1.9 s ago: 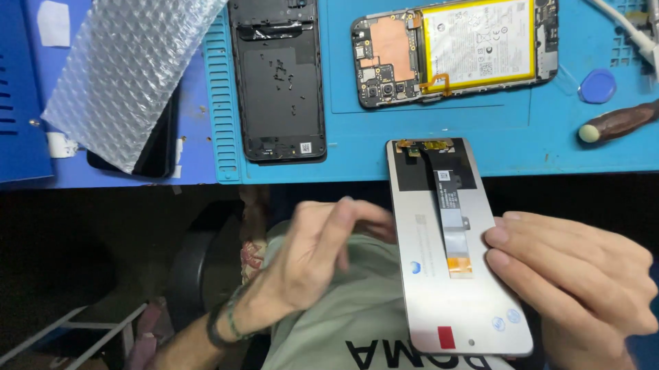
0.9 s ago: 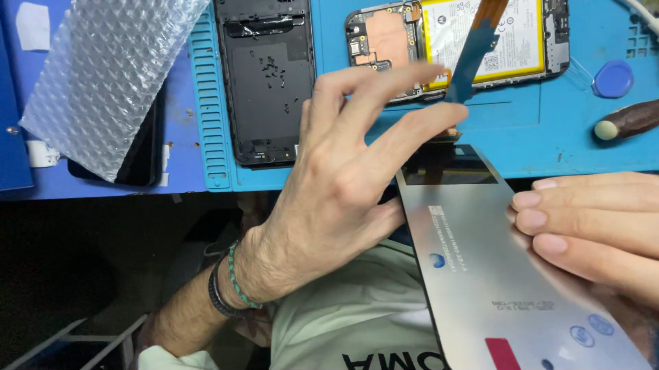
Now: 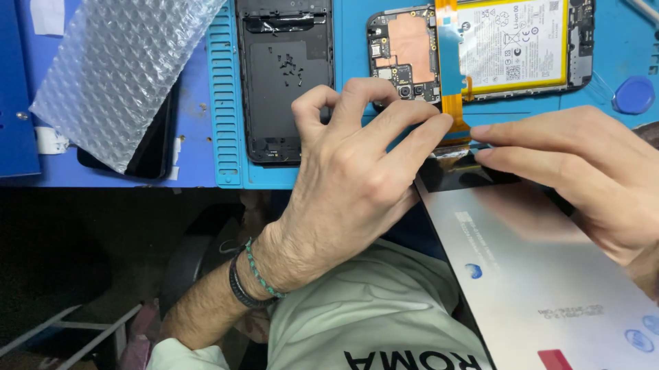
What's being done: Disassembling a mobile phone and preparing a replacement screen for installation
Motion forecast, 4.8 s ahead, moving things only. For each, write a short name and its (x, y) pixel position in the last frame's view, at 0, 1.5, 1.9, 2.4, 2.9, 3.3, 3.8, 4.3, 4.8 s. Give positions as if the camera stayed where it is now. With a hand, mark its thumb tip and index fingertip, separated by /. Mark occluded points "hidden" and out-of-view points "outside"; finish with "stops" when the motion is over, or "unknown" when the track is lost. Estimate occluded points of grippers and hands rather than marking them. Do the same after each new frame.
replacement phone screen with flex cable: (525, 265) (512, 252) (511, 253) (510, 253) (509, 254) (511, 254) (510, 255) (507, 256) (502, 258)
left hand: (404, 140)/(440, 119) (408, 182)/(429, 124) (410, 186)/(423, 128) (410, 184)/(423, 131) (402, 121)/(412, 125) (418, 120)/(409, 139) (443, 132)/(418, 125) (414, 126)/(420, 134) (389, 142)/(415, 141)
right hand: (495, 194)/(482, 153) (494, 195)/(460, 153) (487, 200)/(463, 154) (490, 198)/(463, 155) (489, 204)/(463, 159) stops

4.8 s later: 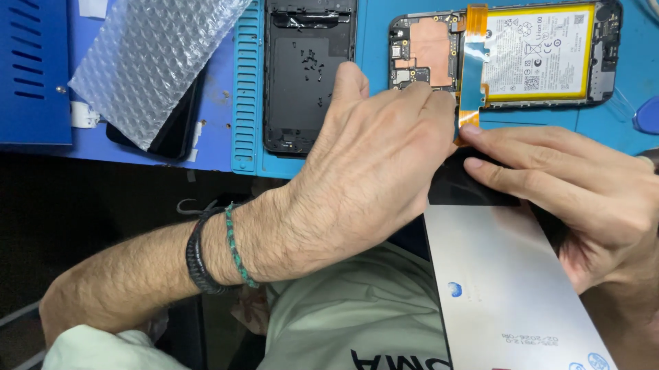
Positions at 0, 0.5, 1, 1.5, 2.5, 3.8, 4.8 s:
replacement phone screen with flex cable: (500, 263) (499, 264) (496, 265) (492, 266) (488, 264) (483, 266) (481, 271)
left hand: (399, 140)/(424, 141) (434, 106)/(421, 112) (412, 109)/(404, 163) (452, 132)/(428, 139) (433, 123)/(433, 147) (405, 112)/(392, 154) (459, 159)/(448, 177)
right hand: (493, 200)/(468, 166) (496, 209)/(468, 164) (498, 205)/(470, 166) (499, 221)/(468, 167) (502, 228)/(465, 169) (490, 228)/(461, 168) (477, 245)/(465, 177)

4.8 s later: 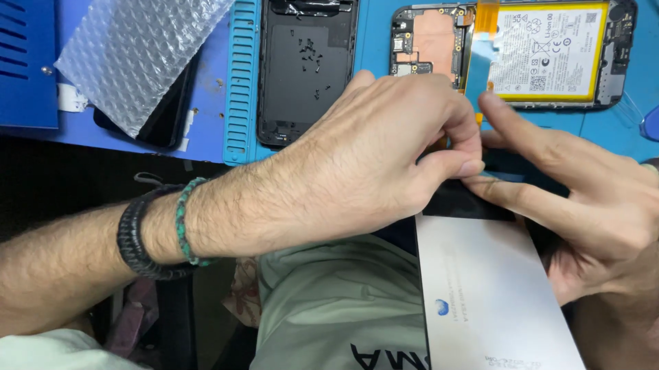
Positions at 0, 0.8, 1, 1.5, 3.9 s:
replacement phone screen with flex cable: (486, 273) (473, 274) (464, 277) (433, 264) (504, 83)
left hand: (469, 157)/(457, 175) (28, 260)/(26, 274) (97, 265)/(90, 263) (427, 239)/(439, 214) (521, 8)/(513, 11)
right hand: (483, 247)/(473, 176) (483, 262)/(463, 169) (478, 290)/(458, 176) (473, 270)/(460, 216) (586, 48)/(561, 30)

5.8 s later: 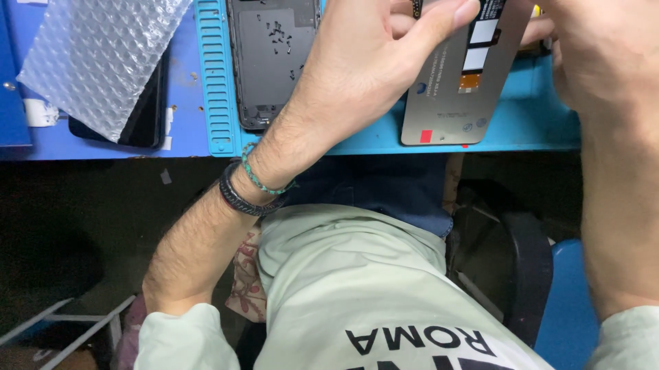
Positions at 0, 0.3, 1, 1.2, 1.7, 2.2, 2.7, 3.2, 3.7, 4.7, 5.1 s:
replacement phone screen with flex cable: (463, 53) (463, 58) (527, 12) (534, 11) (529, 12) (528, 15) (532, 20) (542, 27) (524, 36) (548, 27) (543, 29)
left hand: (465, 2)/(442, 16) (468, 14)/(457, 18) (496, 27)/outside (497, 35)/outside (499, 30)/outside (495, 31)/outside (496, 40)/outside (495, 59)/outside unknown
right hand: outside/(539, 1) outside outside outside outside/(544, 16) outside/(545, 23) (556, 2)/(554, 30) (553, 15)/(551, 48) (552, 17)/(548, 42) (548, 10)/(540, 39) (545, 12)/(543, 46)

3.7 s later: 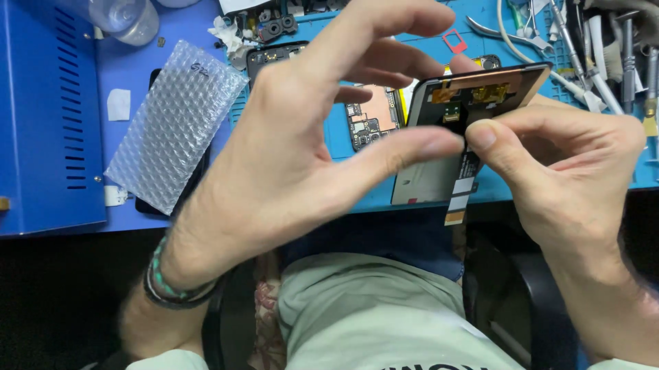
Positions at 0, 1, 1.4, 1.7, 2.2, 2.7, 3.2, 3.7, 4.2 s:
left hand: (455, 149)/(441, 27) (481, 67)/(474, 81) (502, 68)/(460, 82) (527, 66)/(493, 79) (527, 48)/(482, 65) (498, 56)/(464, 60) (481, 56)/(449, 56) (469, 48)/(453, 48) unknown
right hand: (473, 122)/(477, 137) (467, 120)/(469, 136) (468, 120)/(473, 140) (470, 118)/(475, 141) (468, 116)/(472, 137) (467, 109)/(472, 122) (465, 109)/(471, 122) (467, 104)/(471, 117) (468, 105)/(478, 129)

